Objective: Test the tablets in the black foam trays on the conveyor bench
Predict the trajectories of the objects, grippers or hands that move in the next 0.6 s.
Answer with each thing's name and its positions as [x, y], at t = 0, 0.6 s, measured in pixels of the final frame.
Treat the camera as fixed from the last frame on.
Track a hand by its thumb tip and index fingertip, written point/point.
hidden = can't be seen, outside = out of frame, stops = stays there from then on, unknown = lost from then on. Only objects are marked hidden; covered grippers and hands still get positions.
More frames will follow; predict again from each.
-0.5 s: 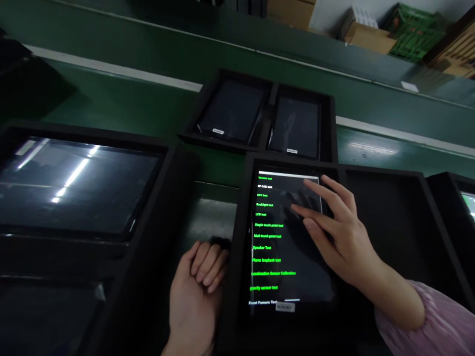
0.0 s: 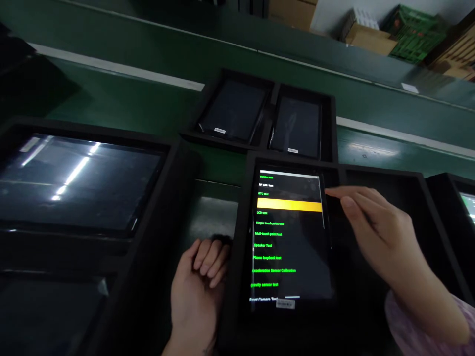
left hand: [205, 241]/[192, 269] [238, 234]/[235, 226]
right hand: [338, 201]/[321, 196] [335, 252]/[332, 219]

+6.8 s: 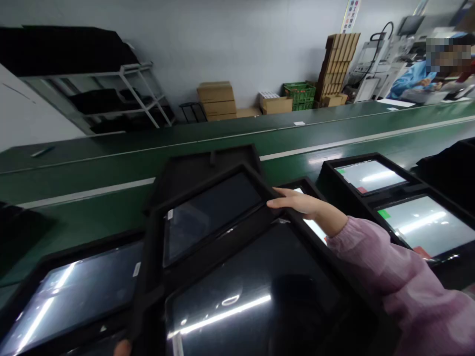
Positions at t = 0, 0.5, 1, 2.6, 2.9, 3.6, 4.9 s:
black foam tray: [234, 247] [205, 266] [262, 250] [262, 246] [269, 246] [277, 245] [277, 239]
black tablet with barcode sticker: [212, 215] [113, 283] [218, 262] [219, 261] [225, 261] [237, 258] [238, 251]
black tablet with barcode sticker: [256, 302] [258, 243] [294, 231] [293, 225] [303, 225] [308, 219] [306, 218]
right hand: [263, 202]/[259, 190] [309, 251]/[305, 233] [325, 224]/[321, 214] [325, 217]/[329, 216] [334, 212]/[337, 217] [337, 213]/[338, 210] [325, 215]/[315, 213]

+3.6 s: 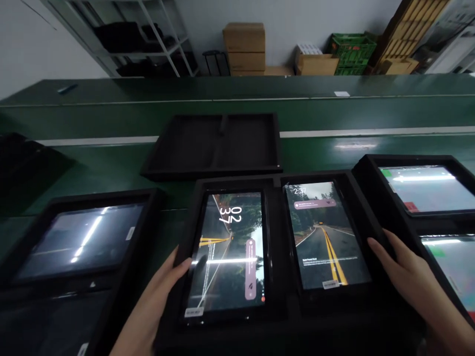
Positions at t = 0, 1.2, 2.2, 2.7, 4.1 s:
left hand: [188, 249]/[190, 236] [202, 228]/[174, 211] [208, 241]/[189, 222] [203, 240]/[187, 225] [213, 246]/[230, 238]
right hand: [368, 236]/[367, 227] [355, 239]/[340, 231] [351, 241]/[339, 237] stops

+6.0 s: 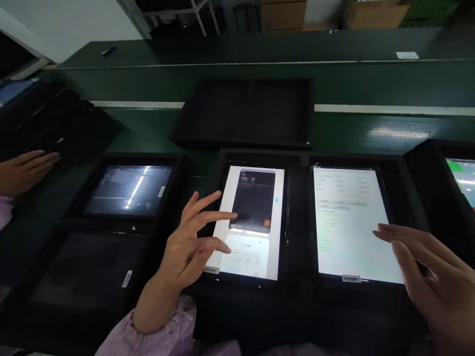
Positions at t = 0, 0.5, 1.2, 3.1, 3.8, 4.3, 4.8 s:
left hand: [214, 233]/[234, 249] [221, 219]/[242, 210] [220, 220]/[242, 217] [177, 218]/[193, 200] [194, 226]/[209, 214] stops

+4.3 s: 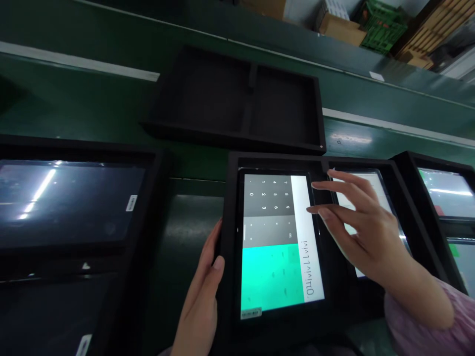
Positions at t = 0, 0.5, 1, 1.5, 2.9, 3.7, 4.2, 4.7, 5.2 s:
right hand: [320, 212]/[309, 220] [300, 239]/[293, 250] [300, 237]/[290, 247] [303, 290]/[296, 308] [276, 191]/[263, 184] [284, 309]/[266, 307] [291, 308]/[272, 307] [329, 229]/[314, 220] [307, 214]/[308, 199]

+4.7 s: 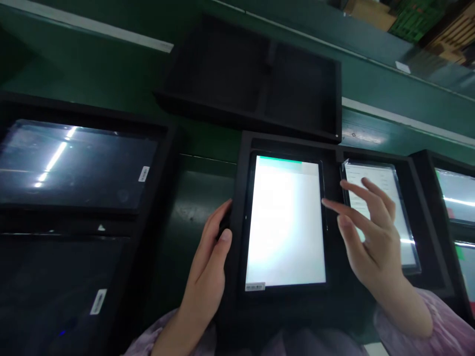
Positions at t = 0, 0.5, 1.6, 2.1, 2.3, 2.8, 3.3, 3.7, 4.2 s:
black foam tray: [338, 222] [338, 222] [338, 222] [338, 222] [338, 222] [338, 222] [342, 224] [333, 222] [324, 220]
black tablet with barcode sticker: [286, 222] [286, 222] [287, 230] [331, 204] [249, 59] [224, 65] stops
black tablet with barcode sticker: [380, 215] [380, 215] [380, 215] [380, 215] [380, 215] [380, 215] [403, 222] [375, 218] [370, 216]
right hand: [338, 216]/[323, 207] [316, 201]/[317, 188] [336, 208]/[321, 192] [365, 197]/[353, 165] [262, 31]/[262, 31] [285, 106]/[284, 84] unknown

